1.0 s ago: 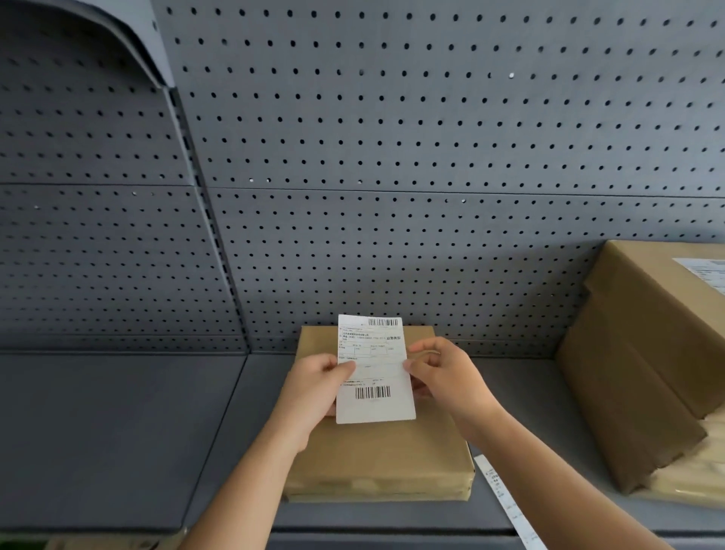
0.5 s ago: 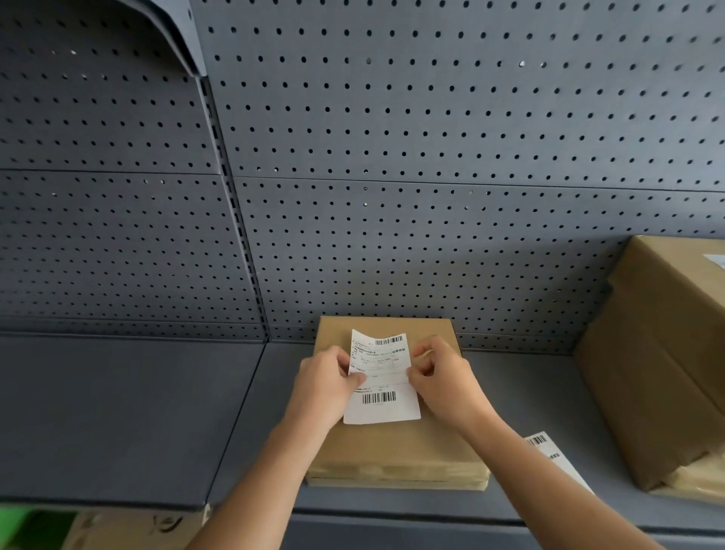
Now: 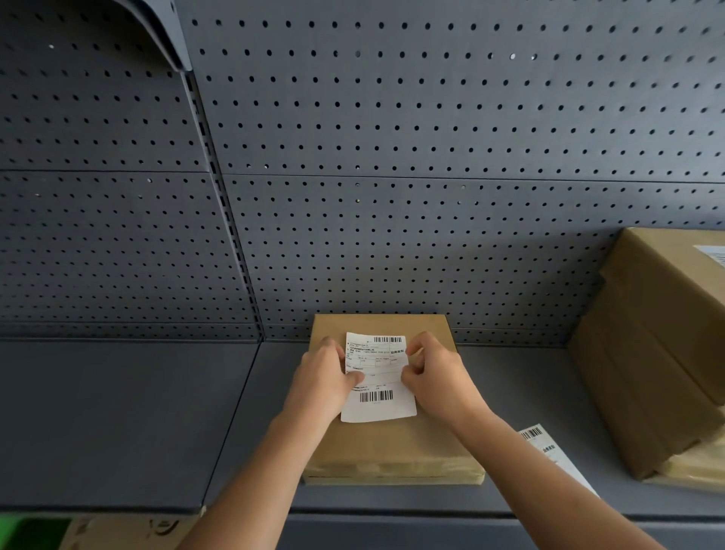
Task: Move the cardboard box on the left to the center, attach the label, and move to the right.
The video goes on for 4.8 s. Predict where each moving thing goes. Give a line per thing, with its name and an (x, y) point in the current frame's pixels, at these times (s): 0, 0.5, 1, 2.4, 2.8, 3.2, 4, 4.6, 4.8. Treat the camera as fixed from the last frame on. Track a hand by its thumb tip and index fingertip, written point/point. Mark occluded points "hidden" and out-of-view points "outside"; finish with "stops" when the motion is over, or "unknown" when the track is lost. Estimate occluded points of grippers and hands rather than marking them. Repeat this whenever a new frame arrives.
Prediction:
flat brown cardboard box: (389, 396) (389, 396) (389, 396) (389, 396) (389, 396) (389, 396) (442, 328) outside outside
white barcode shipping label: (377, 378) (379, 379) (377, 379) (377, 379) (377, 379) (377, 379) (432, 304) outside outside
left hand: (359, 373)/(342, 359) (368, 348)/(366, 317) (363, 354)/(364, 324) (371, 451)/(375, 392) (332, 433)/(323, 384) (306, 405)/(291, 392) (381, 330)/(386, 319) (707, 190)/(722, 195) outside
right hand: (411, 366)/(409, 355) (398, 353)/(393, 334) (387, 361)/(389, 332) (366, 447)/(371, 394) (430, 443)/(434, 391) (463, 412)/(482, 386) (528, 332)/(532, 317) outside outside

